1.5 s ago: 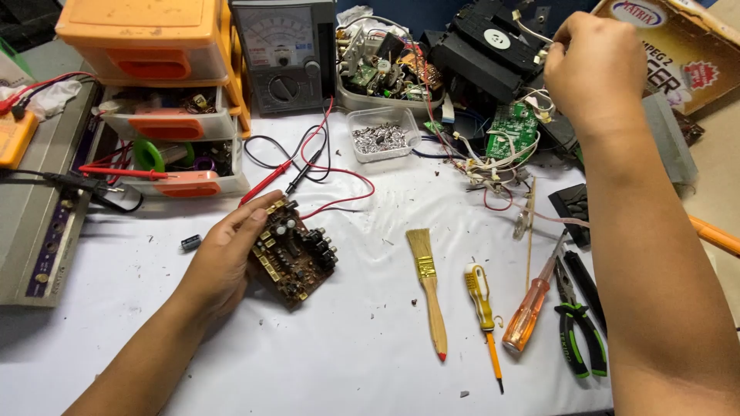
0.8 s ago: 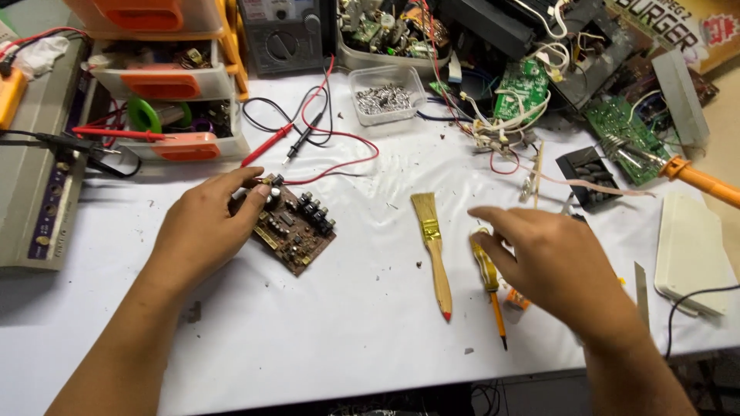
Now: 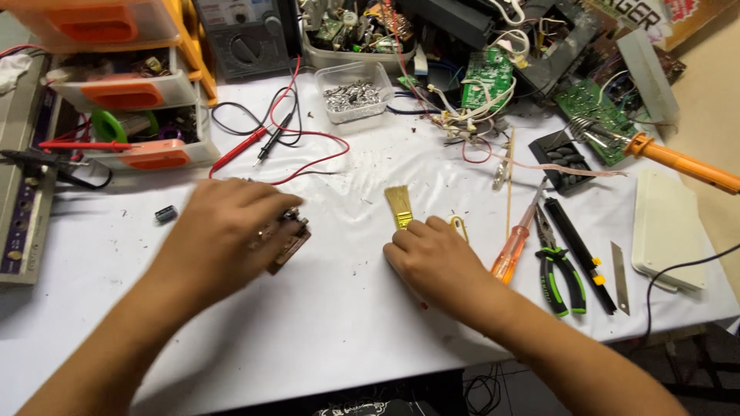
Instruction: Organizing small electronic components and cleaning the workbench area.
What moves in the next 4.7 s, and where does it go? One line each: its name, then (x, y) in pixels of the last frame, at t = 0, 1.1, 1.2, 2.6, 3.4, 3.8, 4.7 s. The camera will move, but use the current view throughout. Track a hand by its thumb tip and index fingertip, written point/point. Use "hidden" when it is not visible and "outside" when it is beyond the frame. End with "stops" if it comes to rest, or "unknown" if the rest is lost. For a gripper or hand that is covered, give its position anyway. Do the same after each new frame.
brown circuit board: (286, 237) (249, 219) stops
small grey plastic piece: hidden (164, 315) (164, 315) hidden (109, 265) (129, 255) hidden
left hand: (292, 227)/(298, 204) (124, 296)/(129, 266) (127, 293)/(130, 263) (149, 280)/(154, 264) (107, 265)/(104, 242) (128, 253)/(121, 226) (56, 290)/(67, 260)
right hand: (401, 252)/(399, 258) (385, 96)/(374, 93) (373, 70)/(361, 63) (326, 70)/(327, 78) (310, 59)/(310, 58) (295, 92)/(291, 79) (176, 238)/(181, 249)

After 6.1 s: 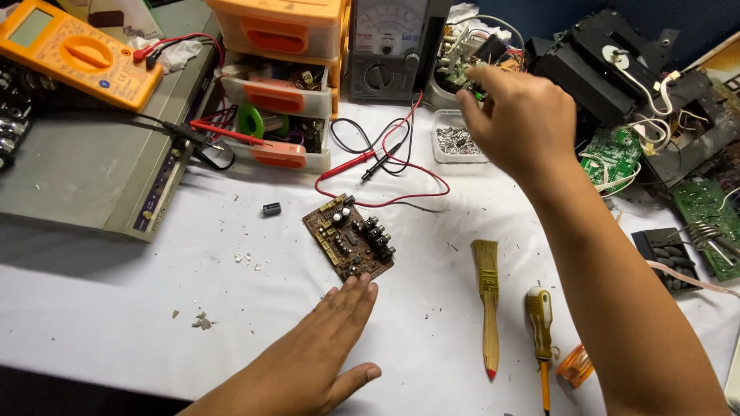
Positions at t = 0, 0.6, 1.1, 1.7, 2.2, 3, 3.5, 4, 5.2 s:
wooden paintbrush: (489, 305) (496, 307) (729, 347) outside (616, 334) (575, 384) (498, 328) (539, 246) (634, 237)
yellow screwdriver with orange shaft: (542, 348) (542, 348) (542, 348) (543, 346) (283, 266) (254, 259) (243, 258) (233, 264) (269, 259)
left hand: (378, 371)/(376, 289) (351, 295)/(349, 215) (427, 300)/(449, 255) (523, 317)/(527, 311) (251, 244)/(260, 222) (223, 246)/(233, 226) (208, 249)/(221, 222) (203, 254)/(217, 234) (237, 247)/(251, 230)
right hand: (465, 96)/(471, 75) (530, 339)/(488, 323) (685, 327)/(698, 315) outside/(724, 412) (616, 338)/(593, 323) (587, 374)/(562, 367) (509, 320)/(503, 314) (529, 257)/(529, 239) (625, 241)/(627, 228)

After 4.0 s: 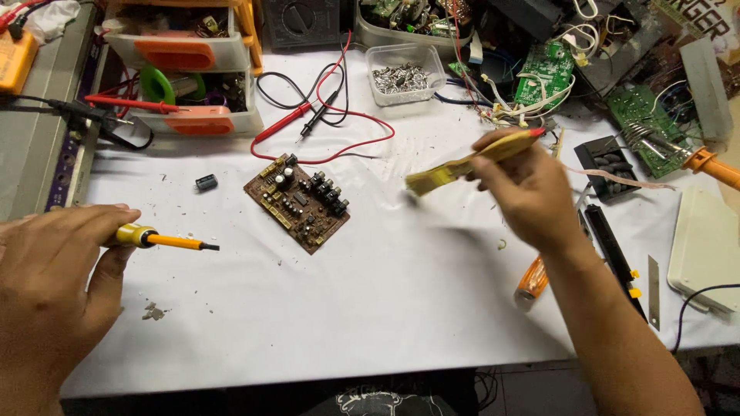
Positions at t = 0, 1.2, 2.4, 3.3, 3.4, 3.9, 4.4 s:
brown circuit board: (297, 203) (297, 203) (297, 203) (297, 203) (297, 203) (297, 203) (315, 220)
wooden paintbrush: (472, 163) (558, 142) (420, 195) (615, 56) (652, 59) (603, 130) (568, 153)
yellow screwdriver with orange shaft: (154, 239) (188, 227) (275, 228) (387, 117) (413, 152) (479, 257) (460, 211)
left hand: (122, 238)/(133, 214) (160, 223)/(172, 202) (239, 257)/(244, 223) (374, 158)/(369, 125) (391, 194)/(396, 153) (451, 284)/(471, 257) (314, 212)/(322, 201)
right hand: (468, 179)/(467, 162) (557, 150)/(558, 136) (437, 162)/(433, 159) (615, 54)/(631, 45) (658, 59)/(673, 52) (608, 134)/(617, 121) (573, 156)/(584, 138)

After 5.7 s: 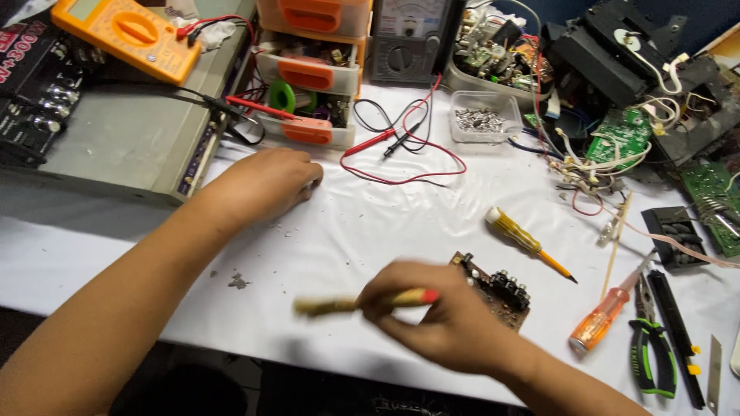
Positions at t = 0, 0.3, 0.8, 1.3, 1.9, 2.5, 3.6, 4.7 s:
wooden paintbrush: (362, 304) (396, 250) (250, 323) (190, 327) (245, 218) (288, 170) (261, 190) (342, 214)
left hand: (304, 193)/(304, 191) (273, 119)/(291, 107) (250, 75)/(258, 62) (247, 81)/(252, 66) (240, 80)/(243, 66) (240, 82)/(242, 68) (251, 94)/(252, 80) (259, 106)/(259, 93)
right hand: (370, 312)/(366, 305) (387, 271)/(382, 266) (271, 342)/(277, 341) (202, 339)/(225, 353) (230, 252)/(236, 265) (267, 202)/(268, 207) (256, 227)/(266, 218) (347, 257)/(345, 259)

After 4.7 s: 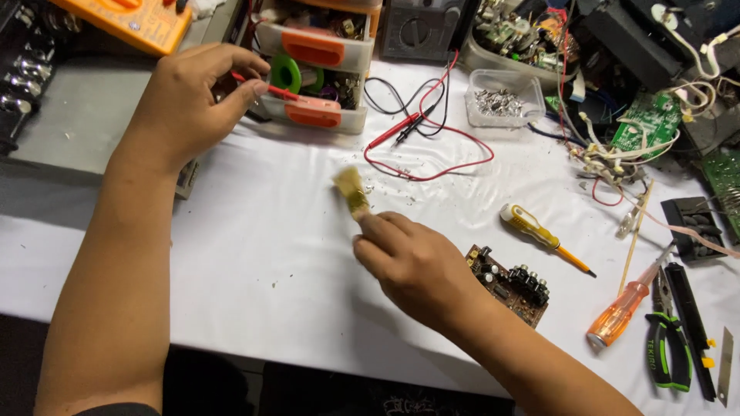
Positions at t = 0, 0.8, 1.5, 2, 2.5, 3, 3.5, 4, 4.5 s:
wooden paintbrush: (361, 211) (348, 307) (444, 313) (486, 284) (526, 202) (709, 214) (707, 216) (680, 219) (659, 214)
red and black multimeter test leads: (413, 127) (413, 127) (413, 127) (413, 127) (413, 127) (413, 127) (413, 127) (431, 124) (429, 106)
left hand: (265, 87)/(264, 73) (268, 89)/(267, 73) (268, 91)/(268, 78) (269, 94)/(271, 81) (292, 88)/(296, 79) (492, 164)/(519, 153) (531, 194)/(545, 190) (466, 180)/(464, 114) (418, 123)/(430, 114)
right hand: (367, 259)/(365, 262) (378, 351)/(381, 342) (449, 333)/(445, 320) (493, 284)/(486, 273) (522, 212)/(523, 206) (706, 221)/(720, 216) (708, 220)/(726, 222) (683, 223)/(693, 221) (659, 219)/(671, 216)

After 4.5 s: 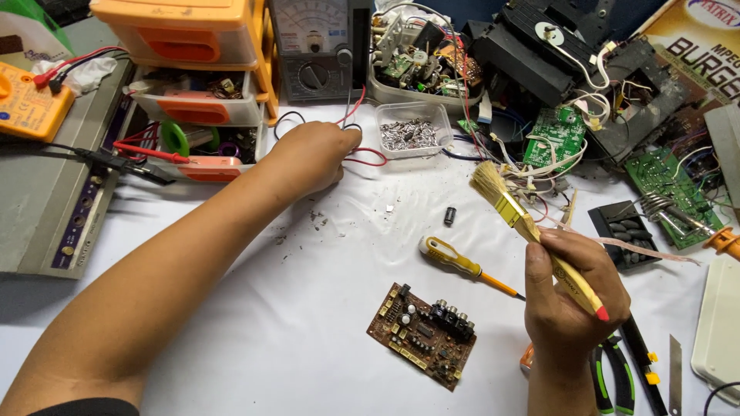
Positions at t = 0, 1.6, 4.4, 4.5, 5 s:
wooden paintbrush: (539, 239) (244, 215) (429, 208) (433, 194) (411, 168)
red and black multimeter test leads: (345, 141) (318, 71) stops
left hand: (326, 162)/(336, 152) (336, 32)/(346, 34) (313, 25)/(329, 31) (314, 29)/(329, 34) (307, 32)/(323, 37)
right hand: (540, 244)/(550, 240) (256, 245)/(246, 239) (437, 215)/(425, 210) (439, 201)/(430, 195) (411, 183)/(398, 163)

